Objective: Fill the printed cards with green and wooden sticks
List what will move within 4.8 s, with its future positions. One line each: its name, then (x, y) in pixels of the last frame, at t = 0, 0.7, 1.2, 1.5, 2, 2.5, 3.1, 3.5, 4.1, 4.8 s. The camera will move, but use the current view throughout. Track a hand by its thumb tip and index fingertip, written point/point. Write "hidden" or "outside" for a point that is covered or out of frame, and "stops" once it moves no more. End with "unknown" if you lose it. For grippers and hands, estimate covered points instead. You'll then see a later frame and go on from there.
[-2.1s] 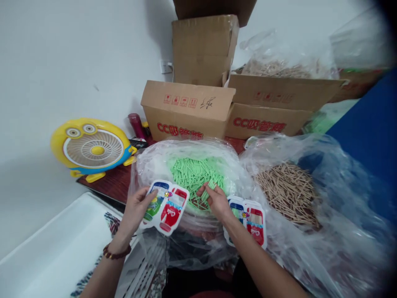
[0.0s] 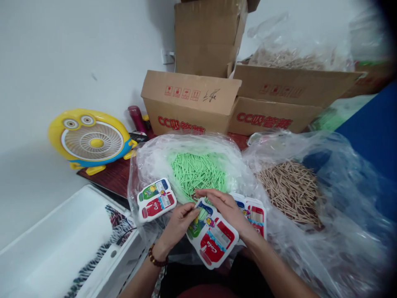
printed cola card pouch: (212, 234) (210, 221) (207, 219) (201, 210) (205, 207) (214, 209) (228, 213) (235, 222) (242, 241) (259, 251)
left hand: (199, 210)/(197, 219) (196, 201)/(197, 207) (194, 201)/(196, 207) (187, 200)/(190, 203) (192, 199)/(194, 193) (207, 203)/(208, 199) (222, 210)/(220, 201) (235, 216)/(231, 204) (251, 229)/(247, 223) (266, 238)/(260, 239)
right hand: (210, 194)/(201, 192) (213, 194)/(210, 197) (202, 192)/(199, 196) (212, 173)/(211, 175) (205, 194)/(208, 202) (217, 196)/(217, 198) (232, 197)/(235, 202) (239, 204)/(239, 207) (251, 220)/(256, 226) (290, 194)/(286, 196)

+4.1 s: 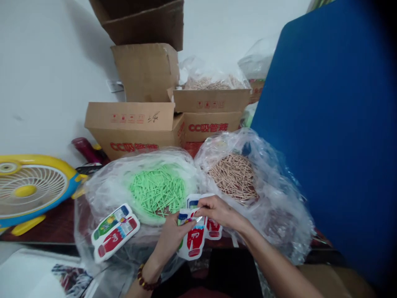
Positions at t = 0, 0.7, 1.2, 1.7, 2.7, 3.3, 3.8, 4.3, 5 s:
printed cola card pouch: (191, 234) (207, 236) (201, 238) (202, 241) (203, 241) (200, 243) (200, 244) (211, 231) (236, 206)
bunch of wooden sticks: hidden hidden hidden (235, 182) (235, 188) (235, 191) (244, 186) (245, 190) (249, 184)
left hand: (196, 220)/(196, 217) (210, 223)/(208, 226) (203, 223)/(203, 225) (204, 227)/(204, 227) (206, 227)/(206, 227) (204, 228)/(203, 228) (202, 228)/(202, 228) (214, 220)/(216, 215) (242, 197)/(240, 198)
right hand: (196, 213)/(202, 217) (231, 181)/(230, 184) (225, 179)/(226, 177) (231, 179)/(233, 186) (233, 182)/(232, 185) (233, 196)/(235, 195) (240, 180)/(241, 186) (242, 187)/(241, 188) (241, 182)/(238, 183)

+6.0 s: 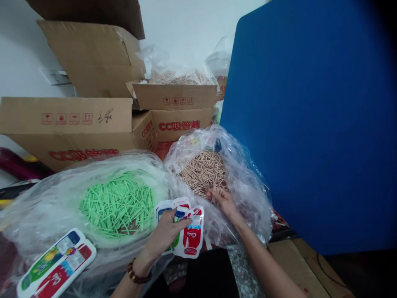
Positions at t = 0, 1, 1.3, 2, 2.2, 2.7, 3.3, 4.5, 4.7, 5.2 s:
printed cola card pouch: (188, 232) (192, 233) (197, 238) (196, 229) (195, 227) (188, 223) (170, 230) (164, 236) (176, 226) (175, 231)
bunch of wooden sticks: (216, 193) (218, 189) (213, 195) (204, 214) (202, 215) (194, 213) (178, 215) (172, 223) (183, 212) hidden
left hand: (193, 220)/(193, 219) (198, 220)/(196, 220) (202, 223)/(201, 220) (201, 218)/(200, 215) (199, 214)/(200, 213) (191, 209)/(193, 208) (173, 215)/(171, 212) (167, 225)/(169, 221) (163, 224)/(156, 205) (137, 234)/(132, 218)
right hand: (212, 192)/(211, 192) (214, 180)/(214, 184) (215, 183)/(212, 186) (205, 197)/(201, 199) (204, 197)/(199, 190) (197, 209)/(192, 193) (177, 224)/(176, 213) (172, 231)/(173, 225) (186, 221)/(189, 217) (179, 223)/(180, 214)

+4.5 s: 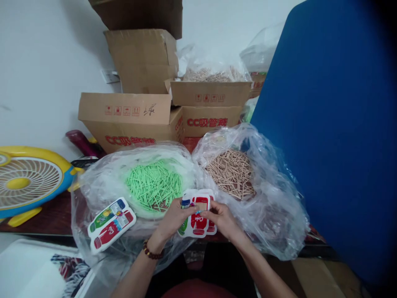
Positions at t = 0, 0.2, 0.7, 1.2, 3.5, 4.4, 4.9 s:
printed cola card pouch: (195, 215) (203, 210) (202, 214) stops
printed cola card pouch: (112, 224) (112, 224) (112, 224) (115, 224) (104, 215) (100, 217) (104, 218)
bunch of wooden sticks: (202, 206) (210, 200) hidden hidden hidden hidden hidden
left hand: (199, 206)/(199, 204) (192, 205)/(186, 189) (171, 209)/(167, 196) (110, 214)/(107, 207) (92, 205)/(95, 206) (90, 208)/(90, 209) (92, 207)/(92, 208)
right hand: (202, 212)/(202, 209) (211, 208)/(214, 206) (206, 209)/(206, 202) (159, 193)/(157, 192) (151, 195)/(150, 193) (151, 194)/(151, 197) (151, 195)/(155, 198)

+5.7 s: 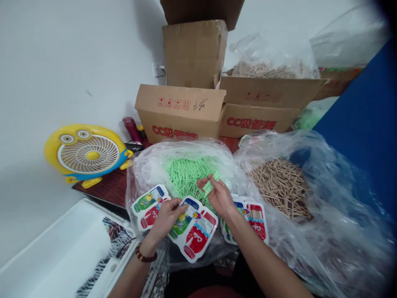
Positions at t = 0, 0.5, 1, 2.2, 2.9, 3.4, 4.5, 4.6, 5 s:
printed cola card pouch: (194, 228) (202, 237) (213, 236) (214, 237) (202, 216) (202, 210) (191, 214) (187, 214) (186, 210)
bunch of green sticks: (210, 185) (209, 202) (221, 198) (220, 194) (193, 197) hidden hidden hidden hidden
left hand: (188, 206)/(182, 213) (200, 211)/(195, 219) (209, 214)/(202, 223) (202, 210)/(199, 220) (191, 197)/(191, 204) (190, 194)/(191, 200) (178, 202)/(180, 207) (175, 203)/(178, 206) (175, 199)/(179, 203)
right hand: (212, 177)/(209, 177) (207, 206)/(207, 208) (219, 200)/(218, 203) (222, 188)/(219, 187) (194, 183)/(189, 181) (197, 186)/(193, 189) (195, 169)/(194, 173) (196, 169)/(195, 171) (180, 196)/(181, 199)

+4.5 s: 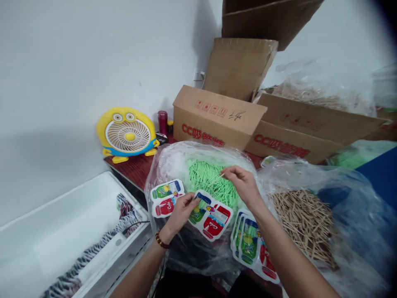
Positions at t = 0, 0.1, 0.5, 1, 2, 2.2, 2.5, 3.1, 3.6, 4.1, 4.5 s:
printed cola card pouch: (210, 215) (206, 214) (207, 210) (209, 208) (250, 233) (256, 239) (259, 242) (265, 254) (271, 269) (277, 283) (268, 278)
left hand: (199, 200)/(199, 205) (196, 200)/(197, 204) (197, 196)/(198, 201) (204, 205)/(205, 200) (239, 225)/(238, 223) (246, 229)/(244, 225) (257, 236)/(252, 230) (267, 245)/(260, 233) (280, 261)/(269, 246) (282, 273)/(276, 271) (276, 266)/(269, 263)
right hand: (225, 173)/(222, 177) (225, 173)/(223, 175) (205, 195)/(204, 197) (209, 189)/(210, 191) (240, 210)/(236, 212) (247, 216)/(244, 219) (262, 222)/(257, 220) (272, 232)/(267, 223) (283, 251)/(283, 254) (288, 264)/(288, 271) (301, 233)/(301, 224)

